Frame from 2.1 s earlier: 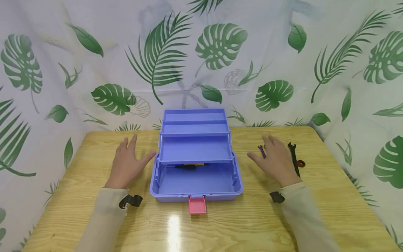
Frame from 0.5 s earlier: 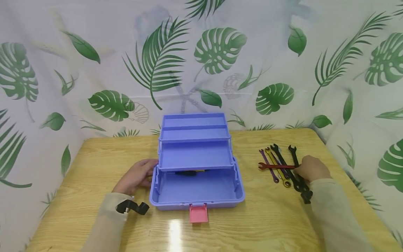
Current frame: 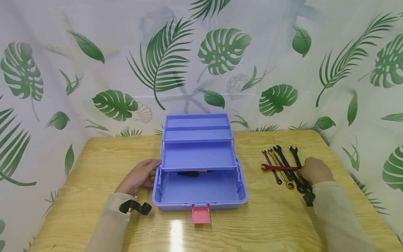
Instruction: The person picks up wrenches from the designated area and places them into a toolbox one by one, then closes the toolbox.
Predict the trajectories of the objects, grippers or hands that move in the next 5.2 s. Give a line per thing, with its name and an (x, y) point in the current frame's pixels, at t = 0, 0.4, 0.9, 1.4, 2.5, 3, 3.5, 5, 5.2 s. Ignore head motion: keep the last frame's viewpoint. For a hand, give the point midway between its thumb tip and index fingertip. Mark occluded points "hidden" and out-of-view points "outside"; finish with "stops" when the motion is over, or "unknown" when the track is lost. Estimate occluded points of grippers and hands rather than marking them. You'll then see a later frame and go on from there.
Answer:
black combination wrench: (299, 166) (299, 163) (278, 144) (267, 139) (259, 140) (257, 141) (253, 142) (205, 153) (203, 156)
right hand: (299, 170) (297, 168) (278, 149) (268, 142) (260, 142) (258, 141) (253, 142) (218, 153) (216, 156)

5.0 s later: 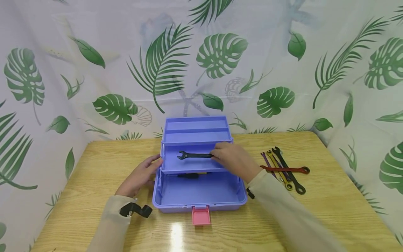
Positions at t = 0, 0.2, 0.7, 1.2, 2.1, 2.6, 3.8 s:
black combination wrench: (204, 155) (202, 158) (197, 165) stops
red combination wrench: (285, 169) (285, 169) (285, 169) (285, 169) (285, 169) (278, 164) (273, 160)
right hand: (217, 155) (215, 157) (209, 163) (219, 154) (288, 164) (283, 164) (289, 168)

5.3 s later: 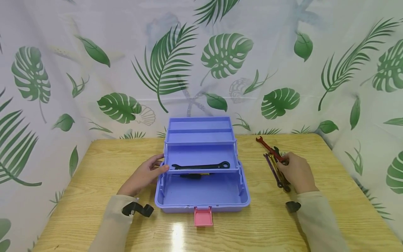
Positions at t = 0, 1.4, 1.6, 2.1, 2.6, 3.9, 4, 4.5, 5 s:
red combination wrench: (273, 151) (272, 151) (271, 147) (267, 142) (264, 140) (248, 149) (246, 151) (240, 154) (229, 158)
right hand: (279, 158) (281, 155) (281, 152) (278, 147) (277, 146) (263, 152) (261, 153) (256, 156) (248, 159)

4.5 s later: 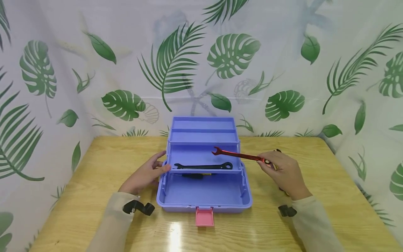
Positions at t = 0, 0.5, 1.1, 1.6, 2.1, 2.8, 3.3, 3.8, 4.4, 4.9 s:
red combination wrench: (243, 155) (232, 159) (217, 159) (206, 160) stops
purple combination wrench: (282, 175) (282, 175) (282, 175) (282, 175) (282, 175) (282, 175) (282, 175) (278, 168) (279, 171) (278, 172)
right hand: (259, 157) (251, 160) (235, 157) (226, 160) (224, 157) (230, 155) (266, 155) (275, 170) stops

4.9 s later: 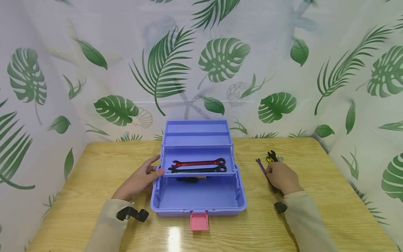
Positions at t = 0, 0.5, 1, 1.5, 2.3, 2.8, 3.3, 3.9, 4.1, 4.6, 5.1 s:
purple combination wrench: (266, 174) (265, 174) (264, 173) (263, 166) (262, 168) (262, 168) (261, 152) (260, 144) (258, 144) (251, 146) (242, 152)
right hand: (267, 172) (271, 182) (270, 179) (270, 170) (269, 173) (268, 173) (269, 156) (267, 147) (265, 147) (260, 148) (254, 153)

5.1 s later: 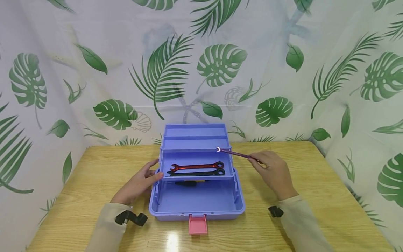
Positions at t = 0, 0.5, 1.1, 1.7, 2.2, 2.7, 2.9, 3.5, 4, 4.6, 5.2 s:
purple combination wrench: (240, 155) (234, 161) (231, 161) (218, 161) (208, 164) (203, 167) (203, 167) (199, 170) stops
right hand: (252, 156) (247, 161) (244, 162) (233, 161) (222, 161) (218, 162) (218, 163) (218, 165) (253, 153) (273, 174) (266, 174)

